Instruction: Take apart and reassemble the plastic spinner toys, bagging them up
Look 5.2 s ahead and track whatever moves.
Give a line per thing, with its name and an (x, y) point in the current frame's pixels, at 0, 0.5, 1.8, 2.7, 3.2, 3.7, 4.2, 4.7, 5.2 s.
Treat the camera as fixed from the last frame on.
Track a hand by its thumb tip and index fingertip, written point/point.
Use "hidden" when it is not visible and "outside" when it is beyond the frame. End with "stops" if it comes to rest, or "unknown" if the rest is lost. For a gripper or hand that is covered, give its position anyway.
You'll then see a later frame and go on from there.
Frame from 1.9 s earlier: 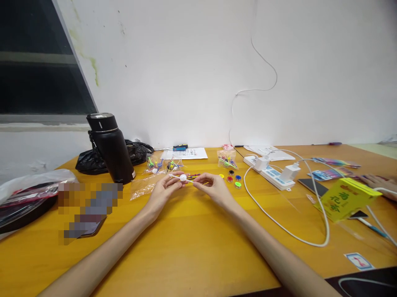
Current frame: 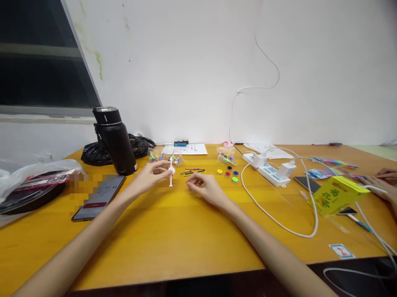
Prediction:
white spinner disc: (172, 171) (145, 194) stops
white spinner stick: (171, 172) (144, 193) stops
left hand: (175, 172)/(177, 166) (147, 195)/(147, 194) (140, 193)/(144, 190) (147, 195)/(153, 190) (162, 200)/(168, 197) (177, 260)/(190, 240) outside/(222, 273) outside outside
right hand: (189, 184)/(187, 185) (189, 202)/(185, 202) (201, 282)/(185, 276) unknown

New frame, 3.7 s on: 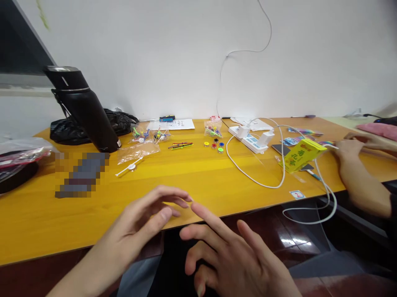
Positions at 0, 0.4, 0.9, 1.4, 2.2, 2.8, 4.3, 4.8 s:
left hand: (165, 210)/(178, 195) (187, 235)/(205, 215) (217, 280)/(225, 253) (218, 261)/(223, 249) (207, 250)/(199, 228) (208, 250)/(200, 227) (179, 224)/(191, 224) (174, 179)/(181, 181)

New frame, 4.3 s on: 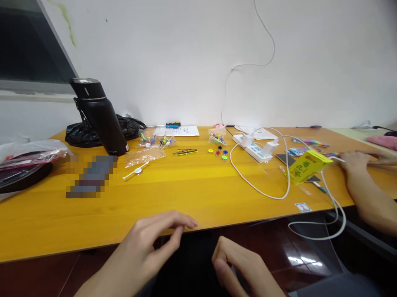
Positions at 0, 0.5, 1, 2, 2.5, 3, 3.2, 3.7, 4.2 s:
green spinner disc: (225, 157) (225, 157) (222, 155) (181, 157) (182, 157) (178, 153) stops
left hand: (183, 230)/(195, 230) (179, 185)/(185, 187) (184, 170)/(190, 173) (183, 158)/(182, 159) (184, 158)/(182, 159) (179, 156)/(177, 156) stops

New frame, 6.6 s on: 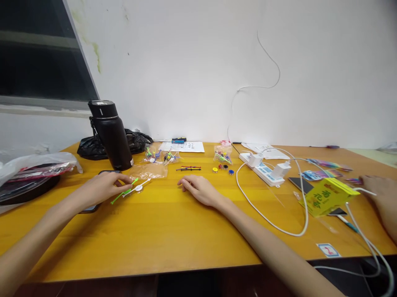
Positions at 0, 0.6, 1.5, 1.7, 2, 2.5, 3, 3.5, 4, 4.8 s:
yellow spinner disc: (215, 169) hidden hidden hidden hidden (184, 178) stops
left hand: (134, 185)/(132, 185) (172, 165)/(175, 167) (183, 186)/(186, 180) (188, 186)/(190, 176) (187, 184)/(189, 177) (185, 180)/(187, 177) stops
right hand: (184, 181)/(180, 186) (211, 170)/(208, 169) (199, 175)/(196, 171) (188, 179)/(186, 175) (185, 181)/(184, 179) (202, 171)/(199, 169) (205, 173)/(200, 169) (205, 172)/(205, 173) stops

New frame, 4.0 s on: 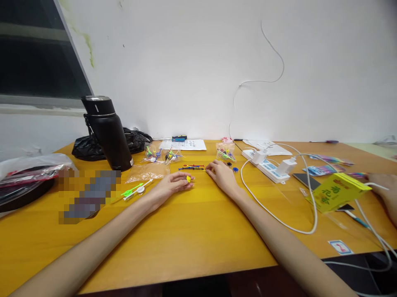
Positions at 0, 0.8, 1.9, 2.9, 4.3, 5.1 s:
yellow spinner disc: (189, 179) (188, 179) (185, 171) (186, 171) (186, 168) (125, 188)
yellow spinner stick: (198, 170) (198, 167) (195, 158) (184, 171) (189, 168) (131, 186)
left hand: (191, 181)/(192, 177) (191, 180)/(192, 178) (185, 173)/(186, 167) (189, 175)/(188, 168) (182, 174)/(181, 177) (120, 190)/(117, 192)
right hand: (207, 170)/(207, 171) (207, 170)/(207, 171) (200, 166)/(203, 167) (191, 176)/(192, 177) (200, 164)/(195, 163) (197, 169)/(192, 171)

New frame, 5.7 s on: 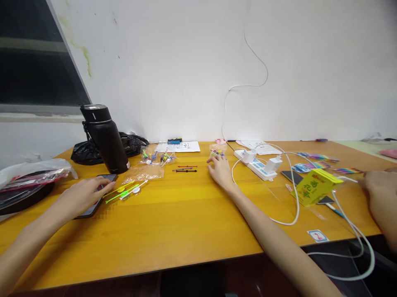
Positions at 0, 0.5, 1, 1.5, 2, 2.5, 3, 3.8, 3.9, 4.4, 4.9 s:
red spinner stick: (187, 167) (187, 167) (187, 167) (187, 167) (193, 166) (195, 167) (182, 158) (168, 168) (167, 167) (166, 168) (170, 167)
right hand: (211, 165)/(208, 163) (210, 165)/(207, 164) (184, 176)/(181, 175) (203, 169)/(202, 169) (205, 168)/(205, 170) (211, 170)/(207, 170) (195, 164)/(194, 164) (182, 178)/(183, 179) (182, 178)/(183, 180) (179, 181)/(180, 183) (176, 184)/(178, 187)

